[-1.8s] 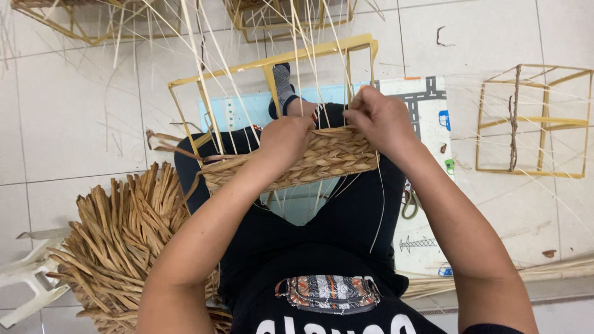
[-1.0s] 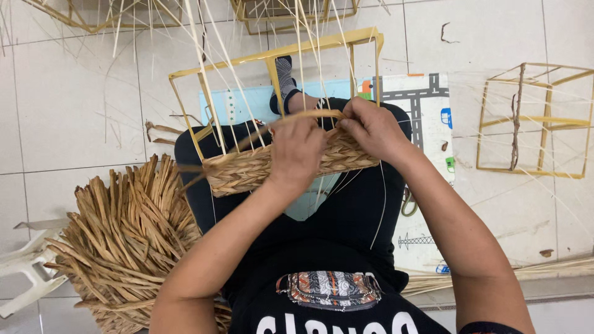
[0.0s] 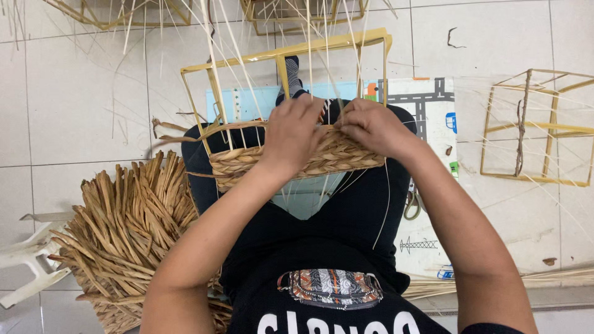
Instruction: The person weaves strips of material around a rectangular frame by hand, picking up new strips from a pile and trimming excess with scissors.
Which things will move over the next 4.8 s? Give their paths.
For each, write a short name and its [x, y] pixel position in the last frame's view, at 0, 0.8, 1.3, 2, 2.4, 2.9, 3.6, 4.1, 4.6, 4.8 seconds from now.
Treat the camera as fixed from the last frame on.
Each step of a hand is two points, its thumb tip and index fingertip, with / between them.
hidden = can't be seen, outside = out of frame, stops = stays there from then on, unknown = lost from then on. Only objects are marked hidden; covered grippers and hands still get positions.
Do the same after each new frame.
partly woven basket on yellow rectangular frame: [291, 118] [289, 117] [291, 119] [294, 120] [296, 119] [301, 121] [311, 110] [313, 108] stops
dried tan weaving strip: [237, 125] hidden hidden [254, 77] [244, 132] [234, 194] [278, 178] stops
left hand: [320, 124]/[319, 102] [338, 133]/[327, 139] [328, 128]/[327, 122] [324, 131]/[326, 126] [322, 130]/[332, 134] [308, 145]/[308, 140] [139, 221]/[143, 220] [130, 246]/[126, 253] [140, 252]/[134, 259] [138, 250]/[136, 254]
right hand: [344, 133]/[339, 128] [343, 116]/[340, 114] [343, 118]/[341, 116] [339, 130]/[341, 126] [335, 124]/[337, 120] [332, 123]/[330, 118] [358, 114]/[359, 103] [362, 121]/[363, 120] [367, 121]/[367, 123] [365, 124]/[364, 126]

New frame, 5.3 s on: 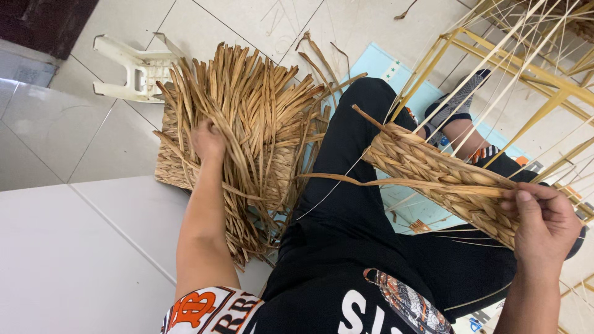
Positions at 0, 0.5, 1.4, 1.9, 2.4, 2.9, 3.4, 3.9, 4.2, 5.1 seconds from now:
partly woven basket on yellow rectangular frame: [487, 144] [489, 145] [488, 143] [496, 149] [496, 149] [496, 149] [496, 149] [489, 152] [482, 154] [464, 152]
long dried tan fiber strip: hidden hidden [229, 131] [203, 74] [347, 193] [446, 169] [431, 181] [407, 150] [386, 140] [372, 140]
left hand: [214, 127]/[212, 123] [265, 137]/[266, 135] [226, 114]/[222, 117] [214, 104]/[198, 85] [314, 193]/[326, 183] [230, 144]/[229, 119] [355, 164]/[361, 158] [405, 178]/[420, 150] [473, 202]/[489, 187] [486, 191]/[492, 184]
right hand: [523, 195]/[521, 197] [524, 197]/[522, 199] [525, 195]/[523, 197] [475, 191]/[474, 186] [375, 180]/[377, 148] [430, 170]/[440, 165] [479, 192]/[482, 186] [489, 197]/[493, 192] [482, 206]/[492, 197] [485, 208]/[492, 207]

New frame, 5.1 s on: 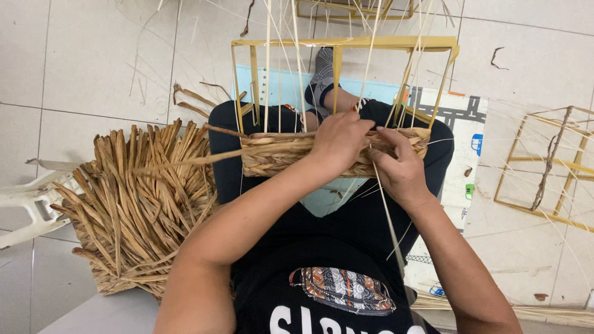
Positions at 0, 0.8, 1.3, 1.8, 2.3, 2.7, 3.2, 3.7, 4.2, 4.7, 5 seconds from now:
long dried tan fiber strip: [251, 151] [239, 157] [233, 168] [264, 156] [242, 155] [246, 148] [250, 139] [277, 16] [264, 45] [313, 95] [297, 110]
left hand: [366, 138]/[367, 130] [335, 114]/[336, 108] [317, 120]/[322, 112] [354, 107]/[350, 108] [323, 131]/[322, 128] [332, 164]/[327, 153] [314, 130]/[310, 125] [330, 106]/[328, 85] [314, 134]/[311, 128] [310, 162]/[311, 154] [302, 158]/[306, 150]
right hand: [370, 153]/[372, 150] [371, 123]/[375, 124] [348, 134]/[350, 129] [362, 136]/[363, 134] [351, 133]/[346, 127] [350, 124]/[348, 119] [343, 124]/[347, 116] [342, 120]/[348, 113] [336, 127]/[338, 119] [276, 158]/[275, 150] [236, 186]/[239, 169]

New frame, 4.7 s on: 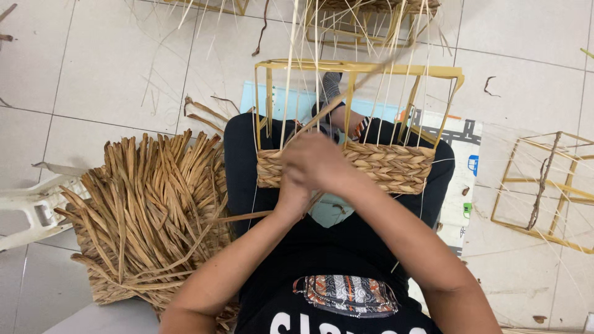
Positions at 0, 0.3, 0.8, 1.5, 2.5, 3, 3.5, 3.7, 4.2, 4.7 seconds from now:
long dried tan fiber strip: [325, 109] [310, 123] [227, 199] [248, 190] hidden hidden hidden [238, 147] [253, 78] [226, 110]
left hand: [319, 173]/[320, 166] [313, 169]/[316, 162] [309, 163]/[313, 160] [325, 181]/[323, 179] [327, 142]/[325, 140] [340, 158]/[344, 149] [317, 171]/[310, 154] [302, 143]/[300, 137] [320, 148]/[322, 143] [313, 141]/[319, 154]
right hand: [288, 168]/[287, 160] [249, 193]/[253, 177] [237, 255]/[224, 238] [352, 136]/[351, 131] [337, 144]/[345, 140] [334, 149]/[331, 142] [334, 137]/[330, 131] [333, 138]/[330, 132] [325, 141]/[330, 139] [324, 139]/[327, 135]

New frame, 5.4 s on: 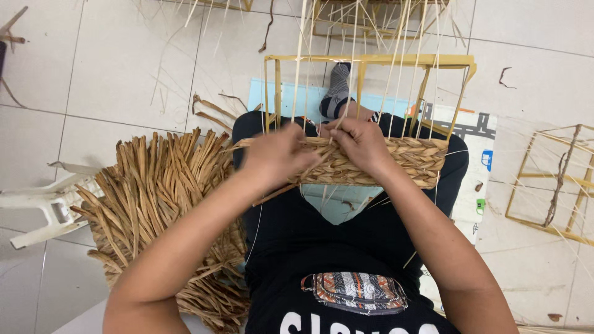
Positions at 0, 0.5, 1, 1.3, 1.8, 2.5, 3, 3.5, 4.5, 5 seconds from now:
partly woven basket on yellow rectangular frame: [364, 123] [364, 125] [364, 126] [364, 124] [366, 125] [371, 126] [371, 124] [372, 124] stops
long dried tan fiber strip: hidden hidden [285, 31] [250, 84] [271, 203] [264, 157] [259, 122] hidden hidden hidden
left hand: [310, 160]/[296, 150] [301, 140]/[300, 137] [313, 138]/[315, 134] [314, 130]/[315, 136] [300, 144]/[298, 141] [294, 138]/[287, 134] [305, 121]/[302, 120] [296, 132]/[295, 129] [287, 140]/[288, 137] [290, 149]/[292, 141]
right hand: [331, 133]/[326, 128] [332, 133]/[335, 129] [326, 139]/[327, 134] [326, 137]/[326, 133] [318, 138]/[315, 133] [303, 147]/[314, 138] [316, 144]/[319, 139] [310, 142]/[309, 138] [311, 135]/[310, 133] [300, 138]/[304, 134]

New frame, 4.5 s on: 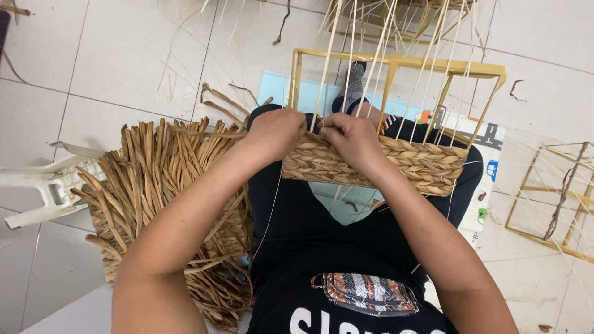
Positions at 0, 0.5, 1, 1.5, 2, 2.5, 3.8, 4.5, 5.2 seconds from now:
thin dried brown fiber strip: hidden hidden hidden hidden hidden hidden [246, 145] [202, 162] [212, 188]
left hand: [297, 134]/[297, 131] [301, 142]/[304, 134] [290, 124]/[297, 127] [290, 135]/[283, 128] [175, 149]/[173, 149] [169, 195]/[165, 194] [233, 149]/[238, 140] [306, 144]/[300, 141] [299, 142]/[300, 137]
right hand: [322, 130]/[321, 128] [311, 132]/[315, 128] [321, 136]/[324, 130] [307, 134]/[308, 127] [312, 126]/[311, 125] [325, 119]/[323, 111] [396, 125]/[395, 97] [319, 130]/[319, 118] [314, 129]/[318, 128]

